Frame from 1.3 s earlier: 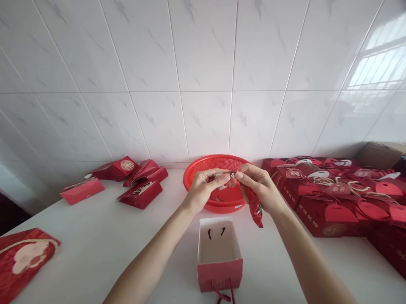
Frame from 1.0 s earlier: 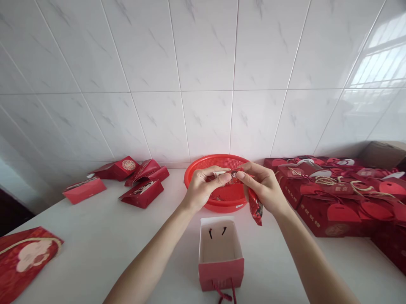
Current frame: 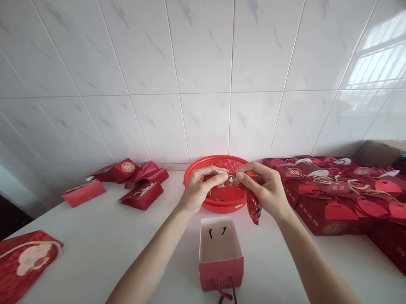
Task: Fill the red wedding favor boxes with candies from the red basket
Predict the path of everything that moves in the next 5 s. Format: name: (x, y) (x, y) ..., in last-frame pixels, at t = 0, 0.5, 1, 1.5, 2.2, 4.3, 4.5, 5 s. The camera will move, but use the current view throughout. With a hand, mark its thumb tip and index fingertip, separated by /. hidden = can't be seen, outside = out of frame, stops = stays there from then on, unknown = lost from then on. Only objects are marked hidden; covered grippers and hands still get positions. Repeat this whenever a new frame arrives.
small red and cream candy: (230, 178) (231, 177) (229, 175) (236, 171) (230, 172) (240, 172) stops
red snack packet with bride and groom picture: (253, 204) (256, 203) (254, 203) (256, 200) (252, 200) (261, 196) stops
left hand: (228, 173)/(230, 176) (224, 168)/(228, 175) (222, 167)/(219, 185) (227, 172)/(224, 183) (225, 172)/(224, 182) unknown
right hand: (237, 171)/(237, 178) (239, 170)/(239, 176) (239, 168)/(240, 176) (245, 164)/(245, 173) (238, 165)/(239, 180) (247, 162)/(248, 175) (246, 163)/(251, 178) (244, 164)/(247, 177)

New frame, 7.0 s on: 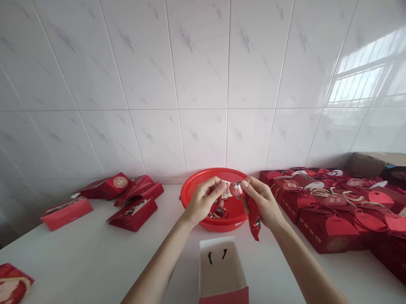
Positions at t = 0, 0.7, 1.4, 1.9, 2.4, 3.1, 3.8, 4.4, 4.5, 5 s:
left hand: (226, 183)/(223, 196) (228, 185)/(222, 200) (223, 184)/(224, 180) (226, 188)/(218, 187) (229, 188)/(227, 190) (232, 189)/(230, 196) (228, 183)/(226, 195) (228, 182)/(224, 198) (227, 182)/(224, 198) (228, 184)/(226, 195)
right hand: (242, 181)/(246, 194) (245, 180)/(246, 192) (240, 191)/(234, 191) (243, 192)/(234, 181) (237, 186)/(238, 190) (234, 187)/(244, 199) (238, 184)/(244, 194) (240, 183)/(244, 193) stops

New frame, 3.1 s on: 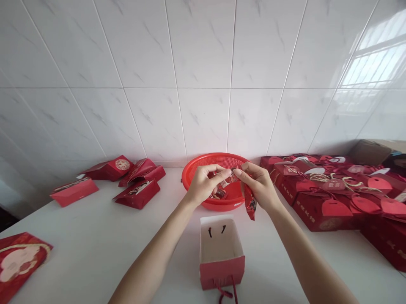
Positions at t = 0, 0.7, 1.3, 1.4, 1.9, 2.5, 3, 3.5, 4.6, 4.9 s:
small red and cream candy: (230, 177) (231, 174) (230, 174) (231, 173) (232, 172) (232, 173) (244, 186) stops
red snack packet with bride and groom picture: (249, 201) (249, 199) (248, 200) (248, 197) (247, 196) (248, 194) (257, 191) (243, 187) (235, 169) (228, 172)
left hand: (233, 171)/(230, 178) (228, 165)/(227, 178) (228, 164)/(224, 180) (228, 164)/(224, 181) (229, 167)/(226, 178) (229, 168)/(227, 173) (224, 163)/(223, 166) (243, 177)/(238, 187) (232, 169)/(231, 171) (227, 166)/(224, 173)
right hand: (235, 170)/(244, 181) (239, 166)/(245, 177) (241, 165)/(244, 176) (241, 165)/(244, 176) (242, 164)/(245, 175) (242, 164)/(246, 176) (254, 159)/(253, 164) (249, 159)/(243, 165) (232, 180)/(231, 176) (235, 170)/(233, 168)

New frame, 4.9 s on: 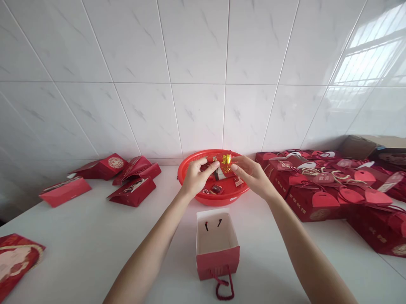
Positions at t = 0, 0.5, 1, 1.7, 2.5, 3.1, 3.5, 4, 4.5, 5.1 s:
red snack packet with bride and groom picture: (223, 167) (257, 153) (284, 146) (280, 149) (274, 151) (262, 157) (244, 170) (241, 174) (244, 174) (244, 177)
small red wrapped candy: hidden hidden hidden hidden (239, 172) (231, 175) (211, 181) (209, 182) (212, 186) (221, 240)
left hand: (222, 161)/(219, 169) (223, 167)/(222, 168) (216, 197)/(216, 193) (222, 200)/(227, 202) (245, 173)/(249, 174) (226, 176)/(227, 155) (213, 191)/(207, 172) (215, 187)/(212, 167) (218, 194)/(217, 181) (211, 228)/(209, 232)
right hand: (230, 165)/(229, 163) (256, 150)/(254, 149) (283, 143)/(279, 144) (279, 145)/(276, 144) (274, 147)/(272, 148) (261, 153)/(259, 154) (242, 166)/(243, 167) (240, 168)/(242, 170) (242, 170)/(238, 166) (242, 173)/(243, 170)

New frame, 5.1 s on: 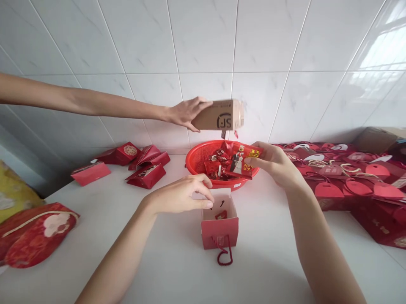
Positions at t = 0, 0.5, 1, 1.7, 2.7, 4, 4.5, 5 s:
red favor box with cord handle: (219, 220) (221, 218) (221, 214) (223, 213) (223, 213) (223, 213) (223, 213) (220, 220)
red snack packet with bride and groom picture: (246, 161) (234, 171) (225, 212) stops
pink and white wrapped candy: hidden hidden hidden hidden (217, 161) (228, 156) hidden hidden
left hand: (214, 205)/(213, 209) (205, 211)/(219, 197) (204, 213)/(224, 188) (219, 185)/(229, 165) (212, 170)/(222, 157) (233, 158)/(239, 151) (218, 190)/(221, 193) (197, 225)/(226, 201)
right hand: (243, 158)/(245, 156) (235, 174)/(239, 170) (230, 194)/(222, 189) (259, 154)/(256, 156) (256, 156)/(254, 157) (256, 160)/(252, 161) (238, 189)/(229, 191) (242, 215)/(237, 218)

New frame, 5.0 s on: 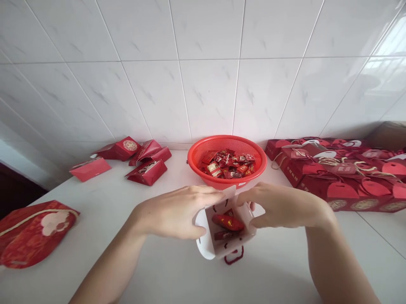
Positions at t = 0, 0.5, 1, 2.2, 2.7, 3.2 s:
red favor box with cord handle: (226, 225) (231, 221) (233, 222) (234, 226) (240, 214) (252, 222)
left hand: (200, 229)/(231, 203) (206, 220)/(234, 195) (210, 219)/(225, 213) (238, 232)/(239, 213) (247, 206)/(236, 206) (256, 214)/(257, 211)
right hand: (249, 218)/(244, 223) (257, 216)/(242, 218) (251, 216)/(243, 201) (246, 214)/(240, 216) (248, 227)/(246, 204) (247, 239)/(251, 203)

